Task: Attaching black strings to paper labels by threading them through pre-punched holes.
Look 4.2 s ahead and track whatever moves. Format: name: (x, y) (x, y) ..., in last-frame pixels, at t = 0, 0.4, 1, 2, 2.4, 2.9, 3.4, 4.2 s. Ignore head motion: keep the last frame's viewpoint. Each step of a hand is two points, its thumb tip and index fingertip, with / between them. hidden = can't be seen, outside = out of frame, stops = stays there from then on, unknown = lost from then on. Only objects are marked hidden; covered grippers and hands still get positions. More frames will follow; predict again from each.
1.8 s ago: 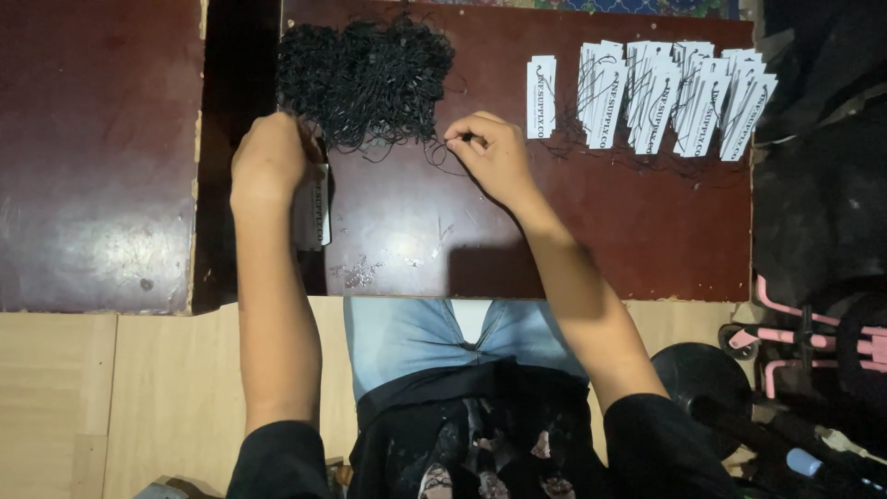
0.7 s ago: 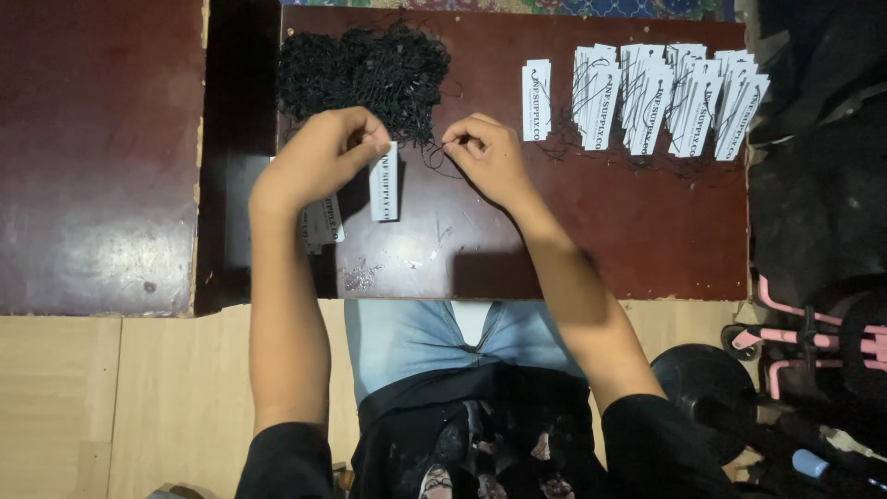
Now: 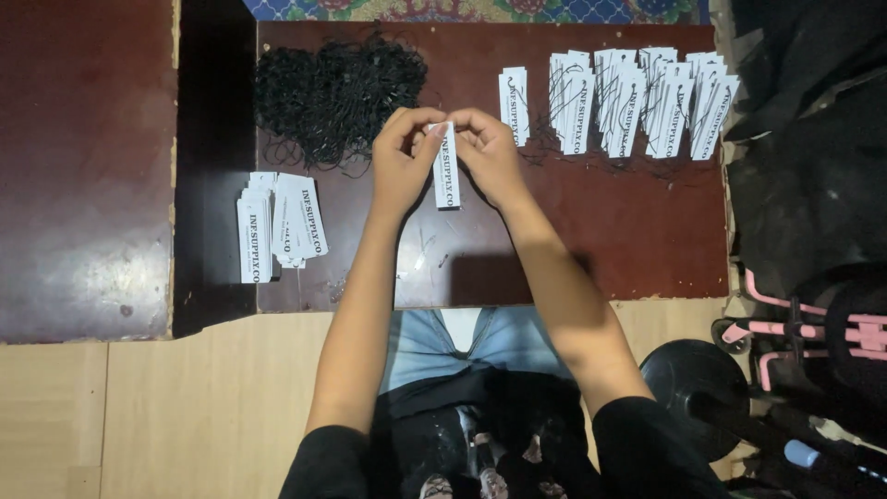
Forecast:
white printed paper label: (445, 166) (441, 166) (457, 147) (524, 111) (491, 132) (526, 108) stops
thin black string: (460, 150) (457, 169) (438, 137) (490, 151) stops
left hand: (445, 123)/(444, 113) (444, 124)/(441, 125) (413, 126)/(422, 143) (488, 178)/(454, 186) (472, 156)/(472, 160) (466, 149)/(466, 155) stops
right hand: (442, 129)/(439, 123) (447, 129)/(441, 123) (466, 117)/(461, 113) (554, 85)/(548, 85) (509, 107)/(504, 109) (534, 98)/(535, 88) (531, 94)/(535, 77) (505, 105)/(525, 104)

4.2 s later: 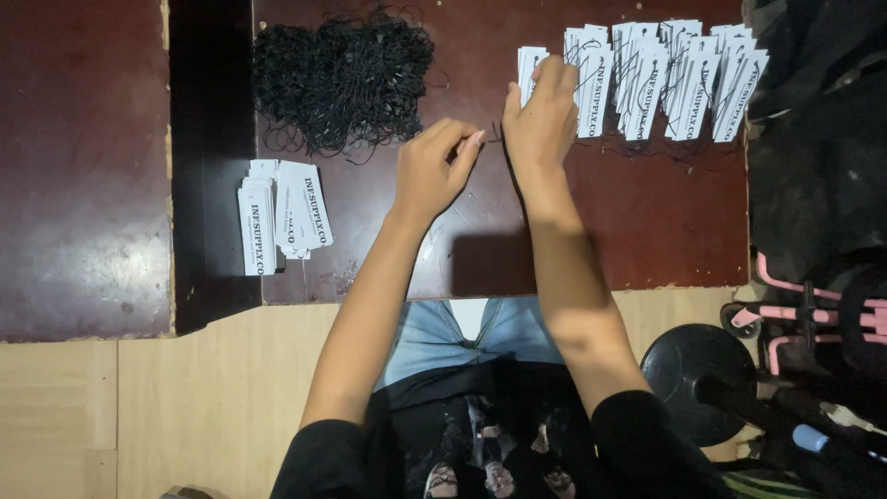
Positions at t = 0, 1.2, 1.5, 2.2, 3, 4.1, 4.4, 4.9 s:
thin black string: hidden (415, 135) (420, 132) (452, 103) (479, 126) (476, 147) (473, 142) (470, 132)
left hand: (476, 133)/(475, 144) (369, 99)/(381, 87) (382, 100)/(393, 90) (435, 114)/(438, 105) (427, 103)/(415, 124) (380, 94)/(383, 76) (434, 117)/(443, 98) (402, 99)/(411, 134)
right hand: (515, 84)/(536, 82) (421, 130)/(422, 118) (429, 130)/(433, 133) (467, 99)/(473, 107) (563, 100)/(556, 96) (506, 131)/(484, 136) (497, 121)/(475, 128) (548, 99)/(525, 92)

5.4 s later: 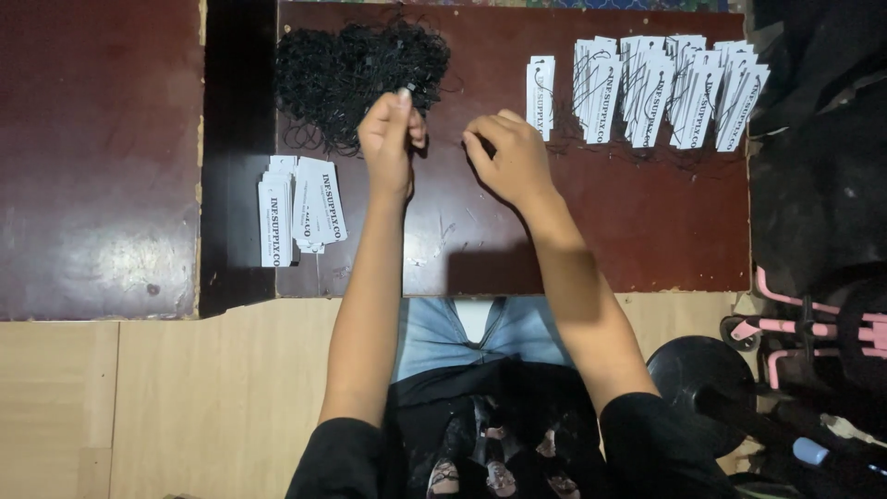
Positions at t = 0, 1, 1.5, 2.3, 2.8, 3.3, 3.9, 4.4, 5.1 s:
thin black string: (446, 141) (459, 136) (472, 134) (484, 113) (475, 122) (489, 115) (495, 111) (484, 108) (469, 119)
left hand: (406, 97)/(408, 126) (461, 114)/(433, 157) (456, 111)/(434, 156) (454, 115)/(423, 151) (460, 116)/(459, 128) stops
right hand: (469, 134)/(469, 142) (459, 139)/(453, 135) (500, 117)/(494, 120) (522, 109)/(521, 112) (496, 114)/(490, 114) (532, 105)/(532, 105) (534, 101)/(532, 100) (513, 110)/(510, 114) (482, 118)/(479, 117)

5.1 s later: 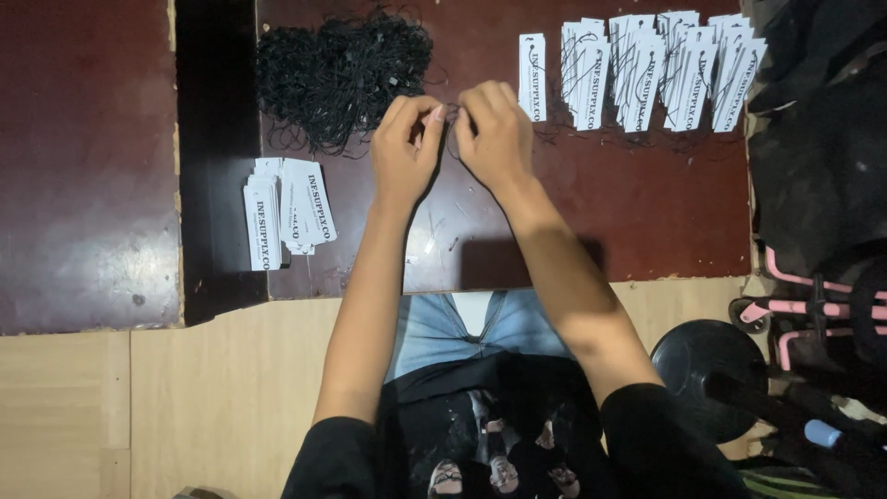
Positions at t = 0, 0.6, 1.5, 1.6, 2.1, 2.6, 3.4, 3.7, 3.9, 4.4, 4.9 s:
white printed paper label: hidden (314, 206) (336, 188) (350, 187) (340, 189) (393, 164) (426, 156) (440, 157) (438, 160) (432, 164) (435, 153)
thin black string: (452, 112) (439, 115) (439, 116) (438, 116) (438, 115) (439, 118) (455, 128) (455, 123) (455, 131) (451, 127) (449, 141)
small bunch of white paper labels: hidden (304, 216) (324, 203) (333, 206) (337, 209) (343, 195) stops
left hand: (437, 109)/(441, 116) (287, 166)/(313, 151) (335, 184)/(339, 160) (349, 184)/(352, 159) (335, 173)/(345, 151) (391, 132)/(401, 127) (425, 104)/(429, 101) (441, 120)/(443, 118) (442, 121)/(440, 109) (449, 123)/(441, 115) (439, 110)/(443, 114)
right hand: (467, 110)/(463, 109) (449, 121)/(447, 122) (451, 120)/(450, 120) (451, 119)/(450, 121) (451, 119)/(450, 120) (451, 116)/(447, 116) (463, 104)/(454, 121) (462, 109)/(452, 124) (452, 123)/(445, 138) (455, 121)/(446, 131) (446, 112)/(443, 128)

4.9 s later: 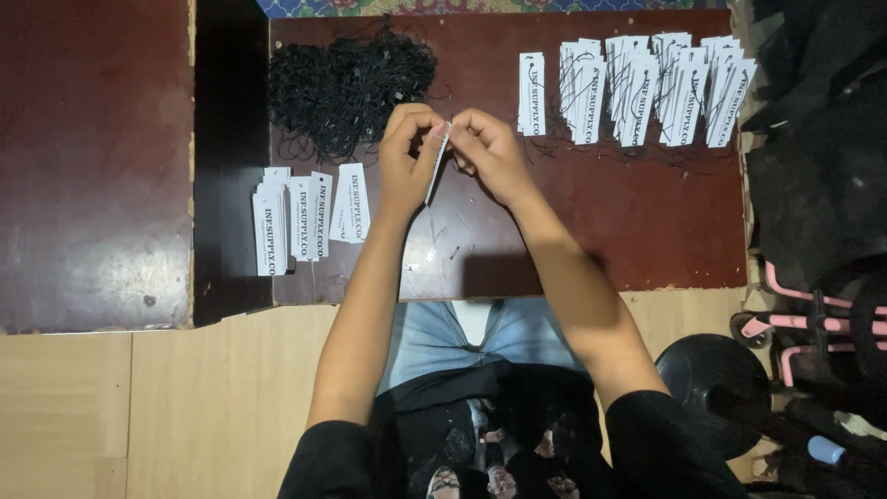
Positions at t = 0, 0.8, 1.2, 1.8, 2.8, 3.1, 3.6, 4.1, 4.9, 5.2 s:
white printed paper label: (438, 164) (539, 89) (510, 99) (469, 100) (557, 60) (560, 59) (539, 88) stops
thin black string: (452, 152) (462, 121) (485, 137) (478, 132) (501, 141) (503, 140) (503, 141) (506, 139) hidden hidden
left hand: (443, 123)/(446, 127) (419, 116)/(422, 140) (452, 132)/(456, 119) (452, 126)/(455, 122) (454, 129)/(460, 136) stops
right hand: (450, 125)/(447, 141) (583, 84)/(577, 82) (550, 85)/(544, 87) (489, 107)/(483, 105) (558, 86)/(556, 82) (564, 88)/(561, 84) (558, 113)/(546, 107) (555, 112)/(547, 109) (530, 114)/(540, 108) (530, 115)/(538, 112)

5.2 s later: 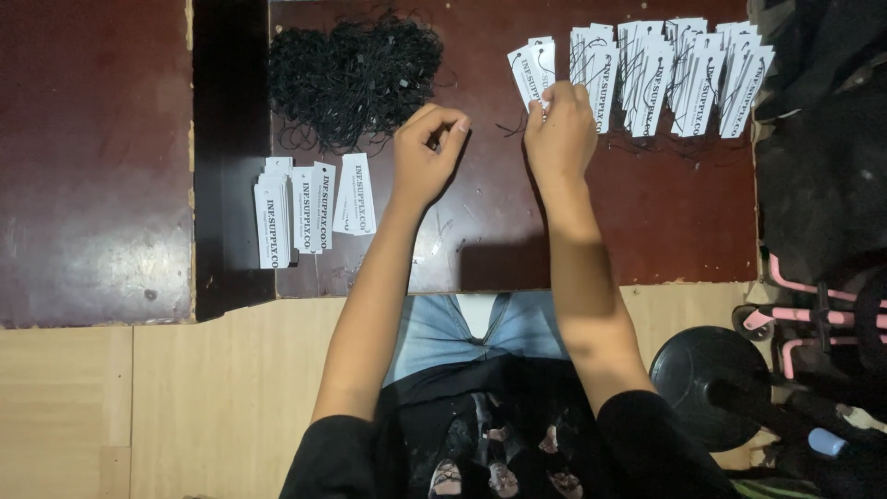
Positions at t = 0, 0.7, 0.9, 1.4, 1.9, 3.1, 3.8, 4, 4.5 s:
left hand: (463, 121)/(468, 132) (463, 121)/(468, 133) (462, 122)/(467, 133) (464, 122)/(467, 133) (462, 122)/(468, 134) (464, 121)/(469, 132) (464, 122)/(469, 133) (465, 121)/(468, 134) (433, 102)/(441, 107)
right hand: (538, 104)/(545, 101) (539, 105)/(553, 101) (540, 105)/(553, 102) (538, 105)/(549, 98) (538, 104)/(547, 97) (551, 101)/(558, 96) (530, 101)/(548, 99) (530, 95)/(552, 94) (450, 136)/(456, 130)

